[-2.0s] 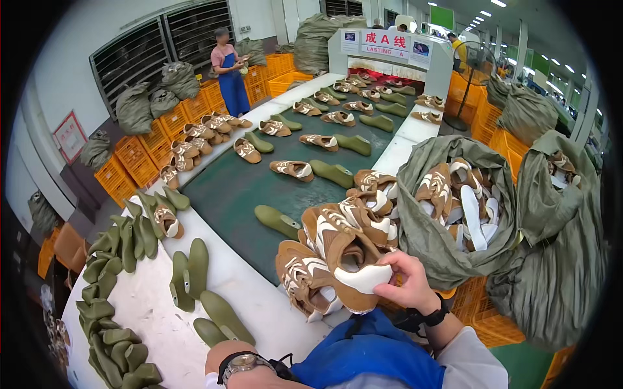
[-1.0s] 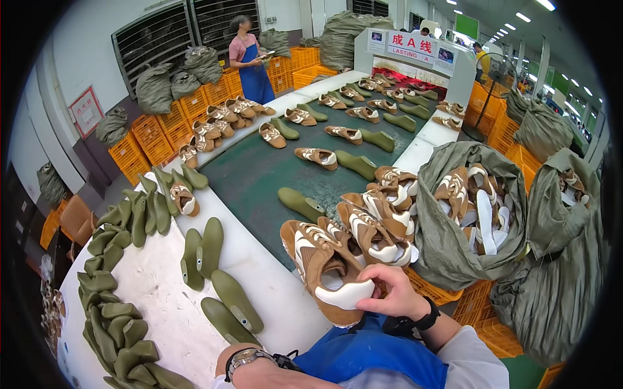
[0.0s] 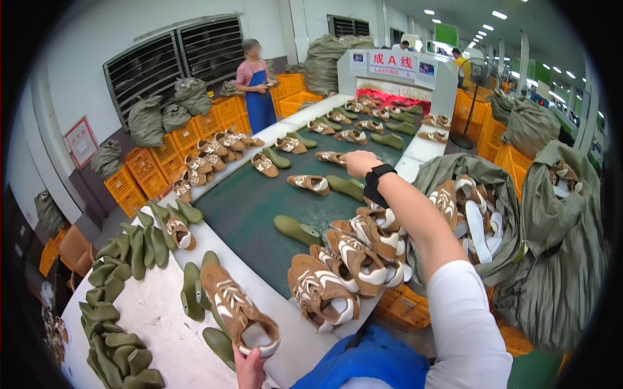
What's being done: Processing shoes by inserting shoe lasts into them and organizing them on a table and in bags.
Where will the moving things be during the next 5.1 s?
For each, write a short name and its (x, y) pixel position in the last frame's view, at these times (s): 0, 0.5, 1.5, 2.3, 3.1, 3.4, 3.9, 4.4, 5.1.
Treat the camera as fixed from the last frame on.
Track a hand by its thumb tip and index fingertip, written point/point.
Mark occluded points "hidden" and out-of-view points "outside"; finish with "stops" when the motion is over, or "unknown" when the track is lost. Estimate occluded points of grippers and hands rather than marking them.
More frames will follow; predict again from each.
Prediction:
brown and white sneaker: (237, 309) (234, 314) (254, 264) (250, 264) (235, 268) (250, 270) (282, 261) (280, 294) (311, 207)
left hand: (255, 349)/(242, 331) (256, 353)/(236, 337) (298, 304)/(280, 287) (302, 296)/(285, 281) (272, 295)/(262, 279) (280, 296)/(275, 280) (288, 292)/(297, 274) (246, 270)/(260, 266) (244, 339)/(234, 335)
right hand: (349, 168)/(340, 162) (334, 176)/(330, 168) (447, 257)/(465, 244) unknown

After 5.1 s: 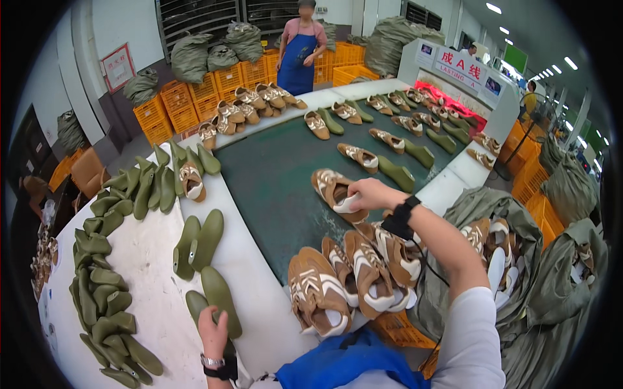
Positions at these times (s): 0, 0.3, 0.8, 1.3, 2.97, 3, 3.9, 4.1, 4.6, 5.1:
brown and white sneaker: (338, 193) (316, 192) (306, 170) stops
green shoe last: (221, 300) (221, 296) (223, 300) (256, 273) (334, 224) stops
brown and white sneaker: hidden hidden hidden hidden (501, 278) (501, 278) (501, 278) (501, 278) (501, 278) (489, 300)
brown and white sneaker: hidden hidden hidden hidden (457, 299) (457, 299) (491, 295) (475, 294) (483, 282) (506, 288)
left hand: (225, 316)/(217, 309) (232, 330)/(218, 316) (228, 321)/(216, 307) (250, 283)/(242, 266) (341, 323)/(348, 307) (349, 324)/(356, 309) (424, 325)/(431, 313) stops
right hand: (353, 210)/(352, 200) (324, 195)/(322, 183) (420, 214)/(419, 200) (444, 307)/(449, 294) (431, 313)/(431, 309) (439, 309)/(440, 304) (488, 288)/(499, 280) (455, 289)/(468, 279) (450, 297)/(459, 288) (493, 295)/(505, 289)

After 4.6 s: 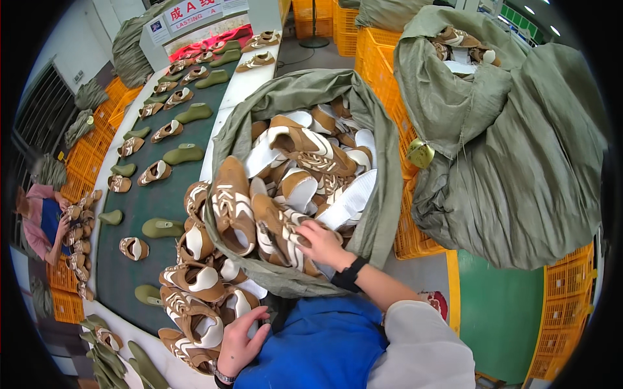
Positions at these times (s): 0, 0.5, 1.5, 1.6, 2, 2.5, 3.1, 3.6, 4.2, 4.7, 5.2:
brown and white sneaker: (349, 202) (349, 203) (268, 259) (265, 266) (234, 273) (213, 299) (157, 292) (160, 293) (128, 311) (135, 309) (116, 345)
brown and white sneaker: hidden (278, 139) (278, 139) (278, 139) (278, 139) (278, 139) (278, 139) (278, 139) (278, 139) (278, 139) (271, 120)
brown and white sneaker: (284, 231) (297, 239) (297, 239) (297, 239) (297, 239) (297, 239) (297, 239) (297, 239) hidden hidden hidden
brown and white sneaker: (310, 146) (310, 146) (310, 146) (310, 146) (310, 146) (295, 154) (322, 207) (313, 211) hidden hidden hidden
left hand: (268, 328)/(263, 309) (265, 331)/(259, 312) (231, 310)/(208, 268) (212, 304)/(211, 272) (204, 319)/(186, 289) (190, 371)/(177, 333) (154, 364)/(152, 345) (154, 374)/(151, 349) (141, 385)/(136, 363) (145, 383)/(141, 361) outside/(133, 379)
right hand: (301, 242)/(301, 223) (363, 180)/(372, 161) (311, 204)/(306, 199) (304, 205)/(295, 203) (286, 200)/(273, 197) (309, 170)/(311, 146) (342, 230)/(350, 203) (308, 170)/(314, 162) (313, 226)/(308, 225) (317, 176)/(298, 158) (289, 139)/(285, 127)

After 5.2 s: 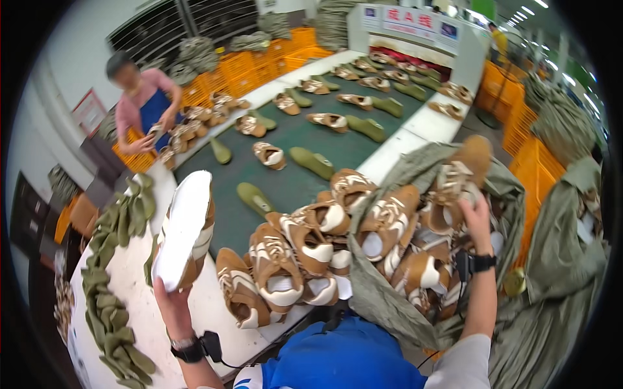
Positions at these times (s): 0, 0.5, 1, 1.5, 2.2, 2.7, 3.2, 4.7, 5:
green shoe last: (169, 253) (169, 253) (169, 253) (169, 253) (169, 253) (174, 252) (213, 241) (196, 232) (196, 232)
brown and white sneaker: (185, 230) (195, 224) (190, 190) (161, 181) stops
brown and white sneaker: (459, 180) (435, 227) (401, 259) (250, 225) (156, 222) (152, 231) stops
brown and white sneaker: hidden hidden hidden hidden hidden hidden hidden (287, 265) (248, 251)
left hand: (155, 280)/(163, 262) (207, 225)/(203, 215) (208, 221)/(206, 212) (212, 249)/(221, 223) (159, 239)/(157, 241) (180, 266)/(171, 264) (216, 246)/(210, 235) (201, 233)/(226, 239) (181, 245)/(191, 233)
right hand: (458, 202)/(459, 190) (470, 239)/(460, 228) (451, 279)/(442, 266) (290, 223)/(286, 214) (335, 263)/(335, 252) (336, 271)/(335, 264) (411, 268)/(413, 263) (339, 319)/(355, 262) (273, 275)/(265, 250)

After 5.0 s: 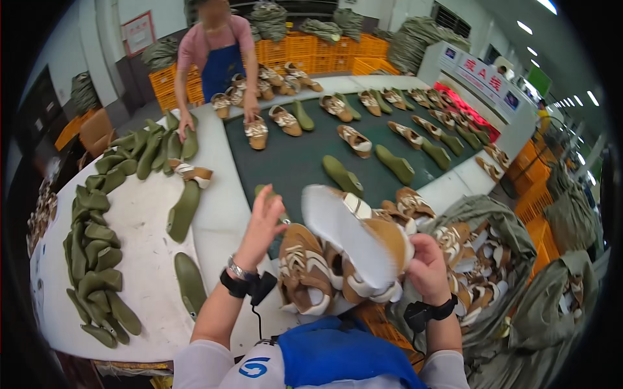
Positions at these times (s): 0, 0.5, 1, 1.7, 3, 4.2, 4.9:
brown and white sneaker: (355, 236) (216, 169) (190, 160) stops
brown and white sneaker: (356, 255) (356, 255) (353, 257) (328, 171) (334, 158) stops
brown and white sneaker: (305, 268) (305, 268) (305, 268) (307, 271) (283, 245) (284, 244) (271, 176)
left hand: (280, 206)/(283, 195) (196, 184)/(207, 180) (290, 272)/(287, 251) (314, 295)/(310, 270) (287, 263)/(272, 238) (223, 209)/(236, 217) (193, 298)/(176, 285)
right hand: (401, 266)/(401, 241) (360, 244)/(355, 222) (363, 296)/(367, 284) (340, 183)/(338, 177) (307, 231)/(300, 204) (348, 240)/(324, 247) (286, 190)/(281, 180)

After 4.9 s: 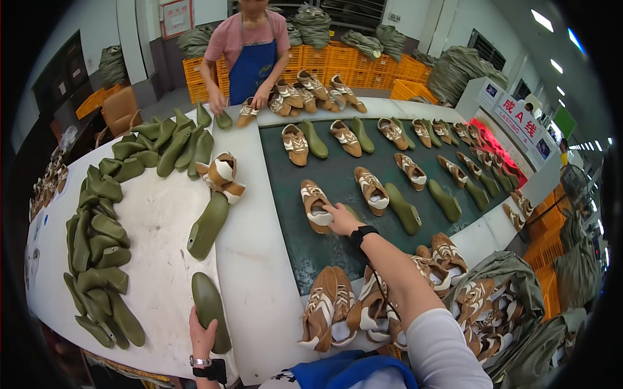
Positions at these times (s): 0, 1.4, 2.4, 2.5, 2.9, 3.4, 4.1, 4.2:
brown and white sneaker: (316, 205) (347, 210) stops
brown and white sneaker: hidden (479, 342) hidden hidden hidden (487, 316) (430, 321) (416, 320)
left hand: (212, 323)/(194, 306) (407, 349)/(416, 319) (335, 343)/(333, 326) (343, 348)/(340, 333) (364, 341)/(359, 333) (426, 351)/(436, 313) (394, 287)/(405, 296) (394, 286)/(392, 279)
right hand: (330, 223)/(325, 210) (506, 346)/(508, 332) (452, 355)/(466, 348) (458, 355)/(472, 348) (484, 347)/(493, 348) (508, 328)/(512, 315) (458, 324)/(447, 325) (450, 321)/(434, 318)

